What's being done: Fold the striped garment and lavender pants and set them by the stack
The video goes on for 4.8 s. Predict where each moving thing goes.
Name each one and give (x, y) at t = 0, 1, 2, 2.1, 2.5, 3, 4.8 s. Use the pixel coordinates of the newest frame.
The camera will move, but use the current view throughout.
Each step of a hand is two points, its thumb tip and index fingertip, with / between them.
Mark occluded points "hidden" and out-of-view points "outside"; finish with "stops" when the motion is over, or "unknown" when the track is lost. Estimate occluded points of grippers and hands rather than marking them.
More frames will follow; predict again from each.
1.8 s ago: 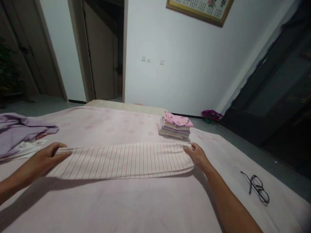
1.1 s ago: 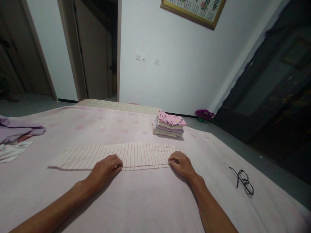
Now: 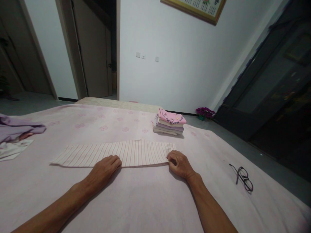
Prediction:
cream striped garment: (119, 153) (118, 152) (123, 154) (124, 153) (126, 154) stops
left hand: (119, 166)/(119, 169) (122, 164)/(122, 166) (113, 153)/(117, 151) (109, 151)/(113, 148) (70, 146)/(65, 148) (66, 149)/(60, 153) (67, 148)/(63, 151)
right hand: (173, 164)/(170, 163) (179, 152)/(178, 149) (137, 150)/(136, 142) (136, 149)/(138, 141) stops

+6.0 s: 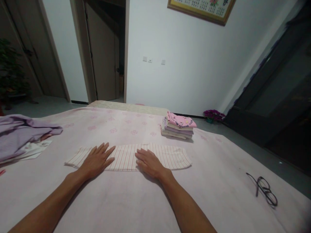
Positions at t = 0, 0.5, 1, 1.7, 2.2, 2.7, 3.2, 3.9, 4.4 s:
cream striped garment: (128, 158) (131, 157) (134, 157) (134, 158) (133, 157) (136, 155) (140, 155) (152, 157) (149, 153)
left hand: (112, 158)/(114, 148) (109, 159)/(111, 148) (80, 145)/(84, 142) (86, 147)/(79, 153) (83, 148)/(77, 154) (83, 149)/(77, 154) (98, 141)/(95, 143) (124, 152)/(123, 148) (118, 154)/(121, 149)
right hand: (138, 162)/(136, 153) (161, 152)/(164, 145) (169, 152)/(171, 145) (169, 152)/(171, 146) (168, 151)/(169, 145) (114, 167)/(116, 153) (123, 161)/(121, 155) (123, 154)/(124, 154) (166, 143)/(162, 137)

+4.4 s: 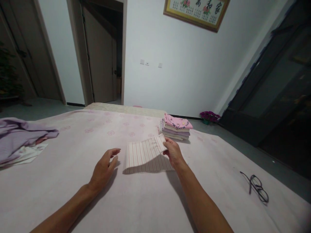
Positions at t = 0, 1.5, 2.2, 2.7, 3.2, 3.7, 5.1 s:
cream striped garment: (147, 155) (157, 160) (131, 158) (132, 158) (128, 158) (124, 158) (148, 154)
left hand: (117, 156)/(119, 151) (137, 151)/(135, 153) (109, 148)/(107, 148) (132, 158)/(134, 151) (113, 152)/(112, 144) (108, 154)/(102, 160) (143, 152)/(144, 145)
right hand: (164, 144)/(159, 139) (180, 156)/(185, 153) (156, 156)/(157, 152) (133, 162)/(135, 152) (144, 158)/(146, 148) (127, 168)/(130, 153) (153, 154)/(150, 145)

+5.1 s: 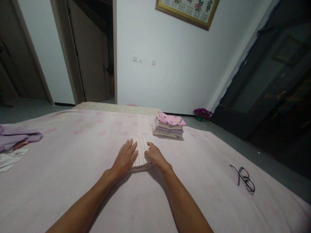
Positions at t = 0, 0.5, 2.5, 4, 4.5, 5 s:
cream striped garment: (141, 153) (143, 155) hidden (141, 128) stops
lavender pants: (14, 135) (14, 135) (14, 135) (14, 135) (38, 150) (66, 167)
left hand: (136, 152)/(137, 144) (143, 157)/(143, 148) (110, 153)/(112, 147) (14, 148)/(6, 139) unknown
right hand: (146, 153)/(143, 144) (152, 157)/(149, 148) unknown

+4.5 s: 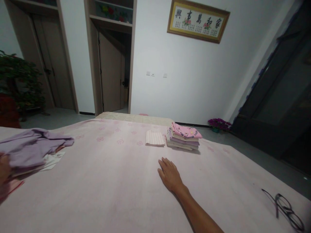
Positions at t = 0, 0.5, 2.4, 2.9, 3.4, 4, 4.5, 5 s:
lavender pants: (81, 152) (111, 170) (135, 183) (153, 187) (153, 187) (159, 174) (158, 183) (153, 187)
white patterned garment: (52, 160) (52, 160) (52, 160) (49, 163) (59, 158) stops
right hand: (160, 169)/(159, 161) (164, 167)/(161, 164) (160, 159)/(159, 161) (194, 160)/(194, 162) (179, 170)/(179, 170) (198, 162)/(197, 157) (195, 176)/(192, 170) (196, 170)/(198, 175)

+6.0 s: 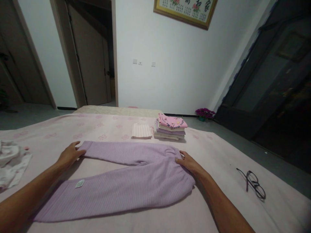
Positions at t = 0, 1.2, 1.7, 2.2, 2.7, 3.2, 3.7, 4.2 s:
lavender pants: (143, 173) (146, 179) (148, 176) (147, 176) (146, 177) (142, 179) (144, 182) (146, 178)

